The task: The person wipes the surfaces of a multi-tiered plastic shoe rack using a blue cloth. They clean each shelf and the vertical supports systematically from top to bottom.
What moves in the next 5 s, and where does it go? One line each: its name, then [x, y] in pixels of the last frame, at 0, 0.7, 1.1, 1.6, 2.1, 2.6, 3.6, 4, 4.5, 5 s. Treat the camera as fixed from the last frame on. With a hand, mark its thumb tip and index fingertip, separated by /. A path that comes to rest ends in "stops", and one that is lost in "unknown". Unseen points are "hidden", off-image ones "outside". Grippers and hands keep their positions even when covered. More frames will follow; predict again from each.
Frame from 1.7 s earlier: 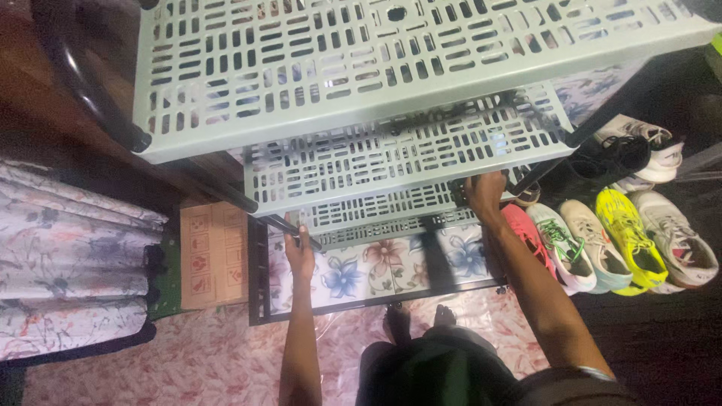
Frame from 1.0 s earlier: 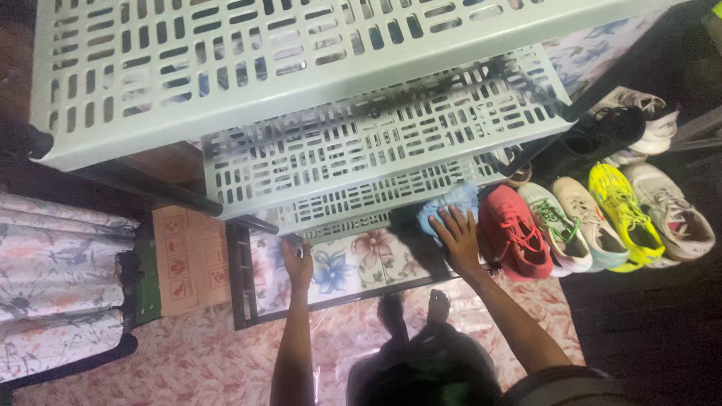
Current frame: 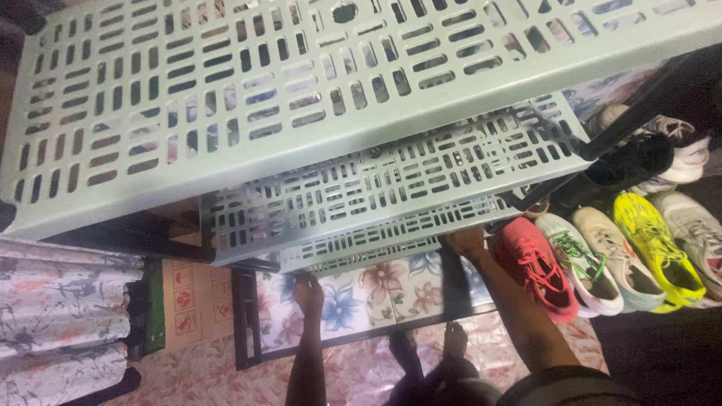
light blue cloth: hidden hidden hidden hidden [329, 264] [366, 256] [467, 232] hidden hidden hidden
left hand: [312, 269]/[306, 267] [304, 270]/[298, 264] [299, 270]/[296, 267] stops
right hand: [438, 229]/[441, 215] [398, 227]/[396, 208] [346, 241]/[341, 222] [312, 245]/[306, 235] [317, 274]/[317, 256] [353, 262]/[354, 247] [442, 232]/[448, 221] [427, 223]/[427, 199] [403, 233]/[398, 209] [328, 244]/[324, 225]

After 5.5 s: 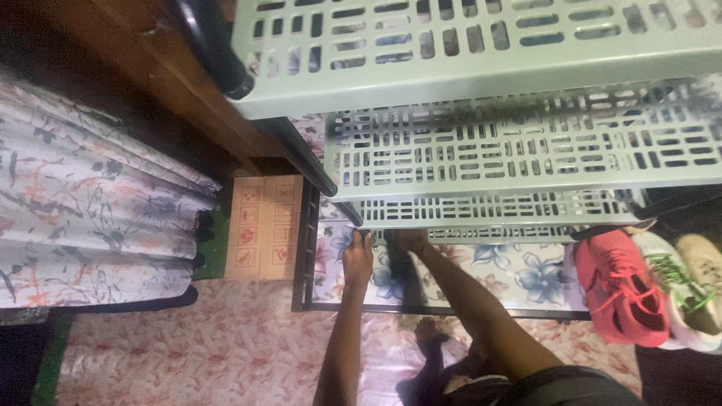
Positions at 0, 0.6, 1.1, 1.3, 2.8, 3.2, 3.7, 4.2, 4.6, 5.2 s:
light blue cloth: hidden [405, 236] [484, 235] [515, 235] hidden hidden hidden hidden [527, 235] [546, 247]
left hand: [368, 236]/[362, 236] [368, 234]/[361, 232] [366, 235]/[359, 233] [366, 235]/[359, 231] [367, 239]/[362, 233] [367, 238]/[362, 237] [368, 238]/[360, 232] [365, 238]/[360, 234] [365, 238]/[360, 238] [424, 248]/[411, 234]
right hand: [386, 222]/[385, 205] [387, 247]/[387, 222] [461, 240]/[465, 219] [490, 238]/[495, 217] [452, 203]/[455, 183] [380, 219]/[382, 196] [375, 243]/[379, 225] [395, 243]/[400, 229] [498, 228]/[509, 216] [571, 248]/[566, 236]

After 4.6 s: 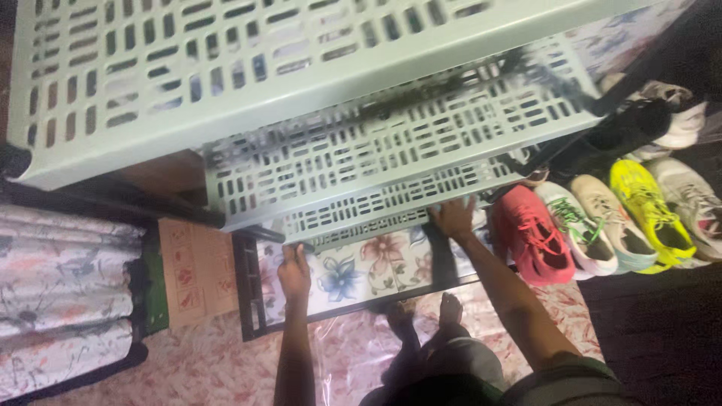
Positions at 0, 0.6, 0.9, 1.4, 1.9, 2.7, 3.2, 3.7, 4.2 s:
light blue cloth: [452, 206] [467, 214] [501, 227] [593, 217] outside outside outside outside outside
left hand: [300, 248]/[296, 249] [355, 244]/[340, 233] [488, 232]/[479, 210] [587, 265]/[615, 245] outside outside outside outside outside
right hand: [425, 206]/[434, 193] [487, 210]/[483, 201] [522, 233]/[514, 216] [587, 237]/[572, 206] outside outside outside outside outside

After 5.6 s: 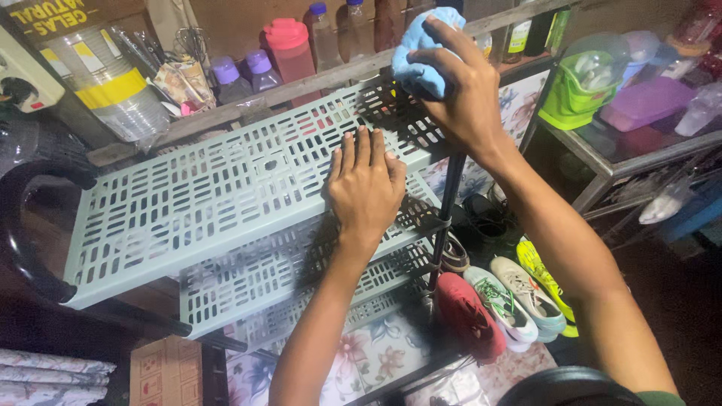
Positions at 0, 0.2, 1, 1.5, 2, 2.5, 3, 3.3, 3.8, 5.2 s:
light blue cloth: [426, 54] [429, 57] [452, 90] [463, 112] [464, 116] [472, 137] [465, 142] [462, 163] [450, 196] [434, 271]
right hand: [412, 89]/[415, 54] [416, 94]/[419, 60] [435, 131]/[440, 98] [448, 153]/[460, 123] [439, 142]/[463, 138] [452, 169]/[473, 164] [453, 168]/[473, 129] [447, 200]/[453, 164] [437, 222]/[445, 194] [431, 293]/[435, 274]

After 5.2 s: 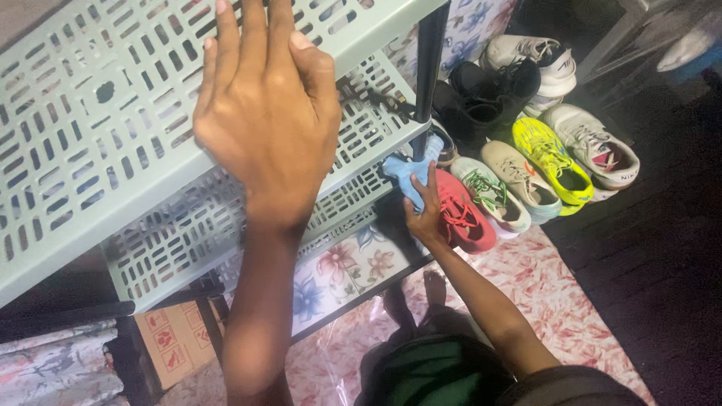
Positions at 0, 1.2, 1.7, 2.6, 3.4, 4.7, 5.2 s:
light blue cloth: [412, 173] [402, 204] hidden hidden [366, 222] [293, 256] [267, 261]
left hand: [290, 46]/outside [274, 48]/[274, 54] [271, 50]/[269, 45] [286, 38]/[284, 44] unknown
right hand: [409, 197]/[412, 177] [417, 208]/[425, 187] unknown

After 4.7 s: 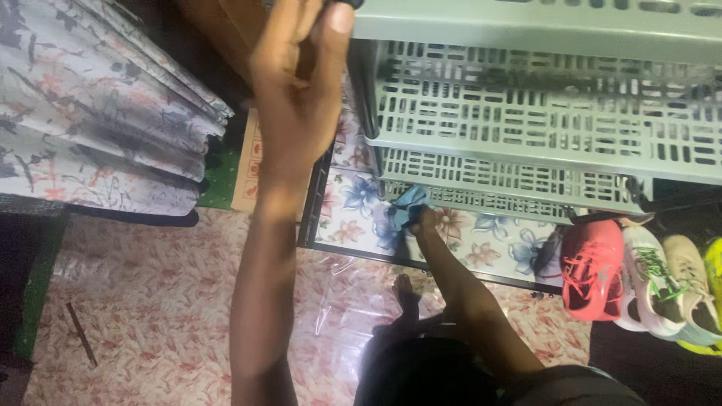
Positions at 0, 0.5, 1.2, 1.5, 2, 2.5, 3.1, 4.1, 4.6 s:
light blue cloth: [408, 206] [389, 194] [386, 180] [382, 175] [381, 155] [388, 126] [384, 75] outside outside
left hand: [344, 15]/outside [356, 18]/[358, 3] [342, 14]/outside [339, 12]/outside [337, 7]/outside [362, 38]/outside [385, 80]/outside [263, 19]/outside [328, 28]/outside
right hand: [426, 196]/[419, 191] [401, 181]/[391, 174] [393, 177]/[386, 168] [393, 173]/[378, 160] [387, 150]/[367, 145] [386, 133]/[354, 129] [387, 116]/[367, 111] [364, 59]/[301, 20] outside

